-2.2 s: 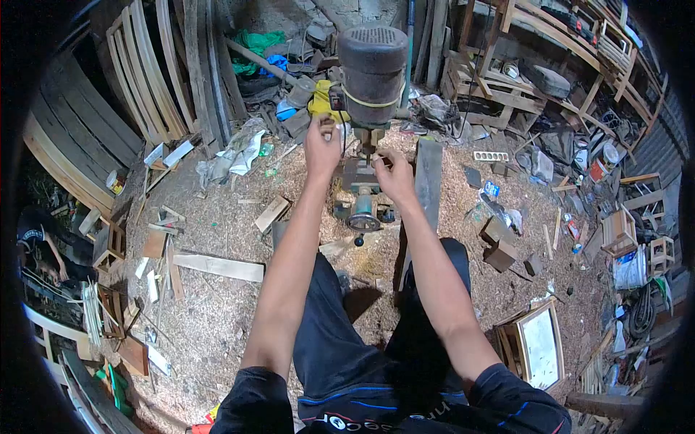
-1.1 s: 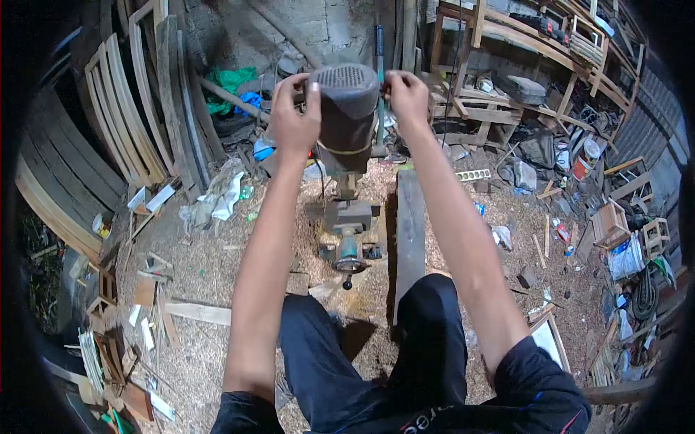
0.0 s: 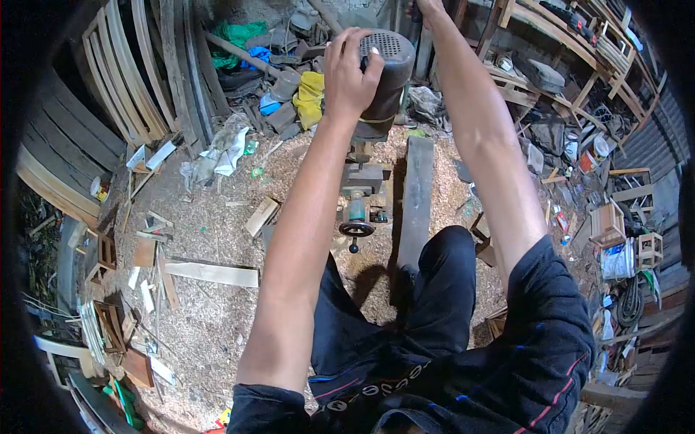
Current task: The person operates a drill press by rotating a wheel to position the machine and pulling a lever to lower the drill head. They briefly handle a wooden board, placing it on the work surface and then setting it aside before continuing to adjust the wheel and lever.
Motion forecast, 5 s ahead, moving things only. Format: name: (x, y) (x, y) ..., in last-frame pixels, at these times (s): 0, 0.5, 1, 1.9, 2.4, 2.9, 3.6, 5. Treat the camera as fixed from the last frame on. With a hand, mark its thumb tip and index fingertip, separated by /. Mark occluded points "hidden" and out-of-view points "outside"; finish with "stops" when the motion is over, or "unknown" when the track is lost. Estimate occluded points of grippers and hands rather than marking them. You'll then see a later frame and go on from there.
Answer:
drill press feed lever: (414, 27) (419, 71) (423, 62) (428, 79) (426, 88) (429, 87) (408, 61) hidden
gray drill press motor head: (380, 74) (381, 78) (383, 71) (384, 86) (383, 89) (386, 87) (384, 74) (369, 81)
left hand: (377, 51)/(368, 31) (373, 54)/(367, 36) (394, 38)/(380, 26) (387, 49)/(374, 37) (392, 47)/(379, 41) (392, 45)/(378, 39) (388, 20)/(380, 14) (347, 233)/(348, 216)
right hand: outside outside/(423, 7) outside/(424, 11) (439, 8)/(428, 22) (439, 13)/(432, 29) (443, 17)/(432, 36) (411, 26)/(405, 25) (351, 249)/(374, 215)

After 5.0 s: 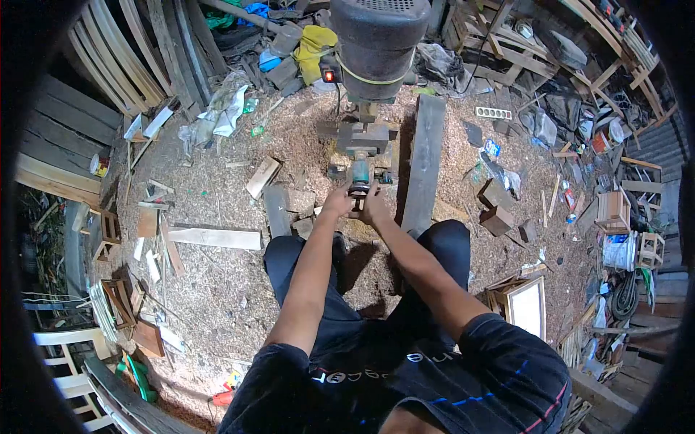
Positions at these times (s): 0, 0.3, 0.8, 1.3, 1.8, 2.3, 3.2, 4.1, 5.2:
drill press feed lever: hidden hidden hidden hidden outside outside (437, 30) (445, 49) outside
gray drill press motor head: (378, 38) (378, 38) (378, 38) (378, 38) (378, 38) (392, 30) (393, 40) (397, 47) (385, 36)
left hand: (349, 199)/(351, 180) (345, 196)/(351, 181) (347, 199)/(353, 180) (350, 198)/(353, 179) (337, 77)/(336, 71) outside (387, 13)/(390, 4) (387, 16)/(393, 8) (335, 85)/(322, 63)
right hand: (354, 215)/(379, 180) (348, 212)/(375, 184) (359, 215)/(379, 183) (367, 214)/(379, 183) (420, 80)/(423, 75) outside outside outside/(451, 3) (415, 95)/(417, 90)

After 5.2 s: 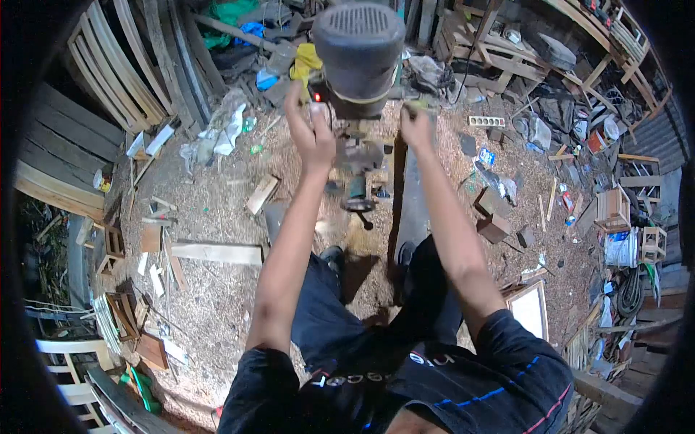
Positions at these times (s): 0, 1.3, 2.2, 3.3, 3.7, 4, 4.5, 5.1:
drill press feed lever: (407, 13) (407, 13) (407, 13) (406, 61) (406, 70) (409, 76) (408, 66) (403, 10)
gray drill press motor head: (358, 54) (358, 54) (358, 54) (376, 60) (372, 63) (369, 66) (375, 54) (361, 59)
left hand: (320, 107)/(307, 86) (349, 207)/(354, 196) (329, 134)/(329, 126) (374, 25)/(370, 18) (375, 29)/(367, 19) (377, 37)/(370, 26) (376, 28)/(373, 19) (329, 56)/(316, 38)
right hand: (401, 110)/(404, 105) (376, 231)/(381, 230) (400, 130)/(402, 125) outside outside/(423, 11) (435, 26)/(421, 35) outside (406, 94)/(409, 90)

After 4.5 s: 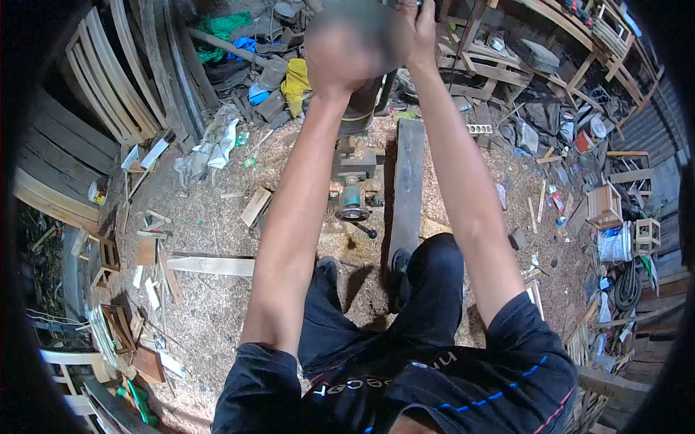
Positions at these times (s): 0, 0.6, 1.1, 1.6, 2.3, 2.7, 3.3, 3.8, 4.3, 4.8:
drill press feed lever: (391, 76) (385, 25) hidden hidden (388, 9) (390, 46) (391, 64) (386, 93) (386, 84) hidden
gray drill press motor head: (363, 67) (349, 73) (349, 73) (349, 73) (364, 65) (363, 64) (361, 70) (360, 73) (362, 67) (347, 75)
left hand: (362, 42)/(359, 34) (320, 70)/(308, 53) (345, 229)/(336, 203) (347, 227)/(340, 205) (360, 16)/(349, 8) (358, 29)/(353, 26) (357, 40)/(353, 35) (361, 44)/(352, 36) (359, 25)/(355, 22) (331, 180)/(320, 165)
right hand: outside (392, 104)/(395, 100) (368, 251)/(370, 233) (375, 241)/(384, 227) outside outside outside/(401, 11) (415, 46)/(404, 64) (403, 4)/outside (380, 195)/(387, 186)

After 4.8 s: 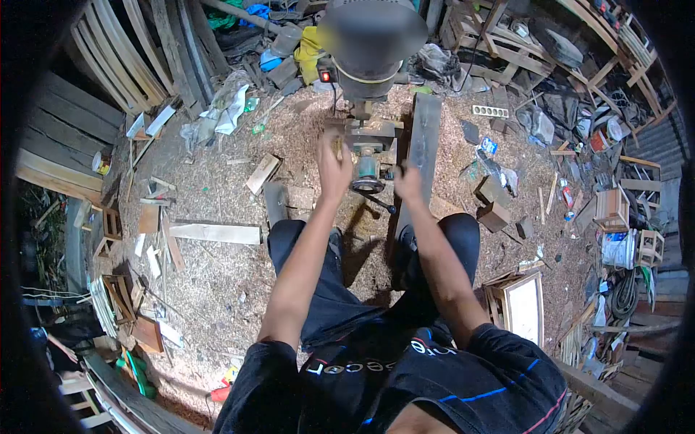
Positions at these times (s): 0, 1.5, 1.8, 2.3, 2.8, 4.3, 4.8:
drill press feed lever: hidden hidden (415, 6) (413, 43) (417, 57) hidden hidden
gray drill press motor head: (367, 43) (367, 43) (385, 31) (383, 34) (384, 45) (374, 42) (374, 42)
left hand: (345, 148)/(333, 132) (337, 93)/(330, 82) outside (370, 11)/outside (369, 19)/(377, 7) (354, 190)/(346, 170) (364, 202)/(350, 175)
right hand: (393, 168)/(401, 159) (417, 99)/(421, 92) outside outside outside/(431, 5) (382, 201)/(394, 190) (371, 236)/(390, 217)

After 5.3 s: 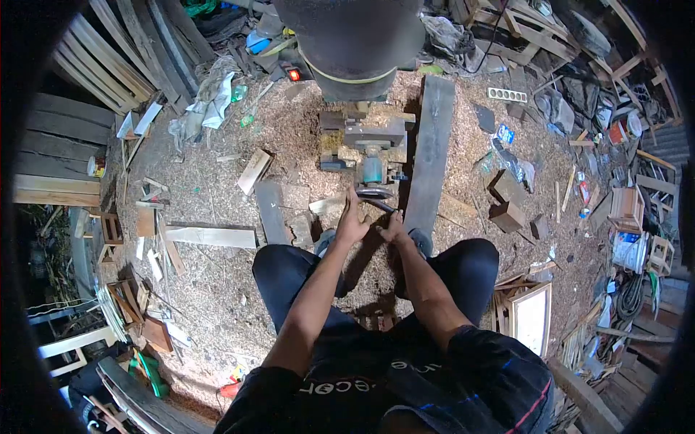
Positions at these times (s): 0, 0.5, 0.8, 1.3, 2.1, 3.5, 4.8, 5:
drill press feed lever: hidden hidden hidden outside (430, 26) (429, 15) hidden hidden
round metal handwheel: (372, 193) (375, 195) (369, 223) (369, 223) (369, 223) (369, 223) (374, 193) (375, 193)
gray drill press motor head: (352, 38) (352, 38) (352, 38) outside (378, 16) (372, 14) (354, 40) (354, 40)
short lever with black ball knob: (386, 208) (384, 209) (378, 254) (378, 254) (378, 254) (378, 254) (385, 208) (384, 208)
left hand: (369, 217)/(347, 185) (363, 210)/(353, 185) (308, 133)/(305, 119) outside outside outside (365, 213)/(350, 185) (366, 211)/(351, 183)
right hand: (374, 229)/(397, 210) (388, 208)/(397, 202) (432, 125)/(431, 118) outside outside outside (375, 230)/(396, 211) (376, 225)/(393, 210)

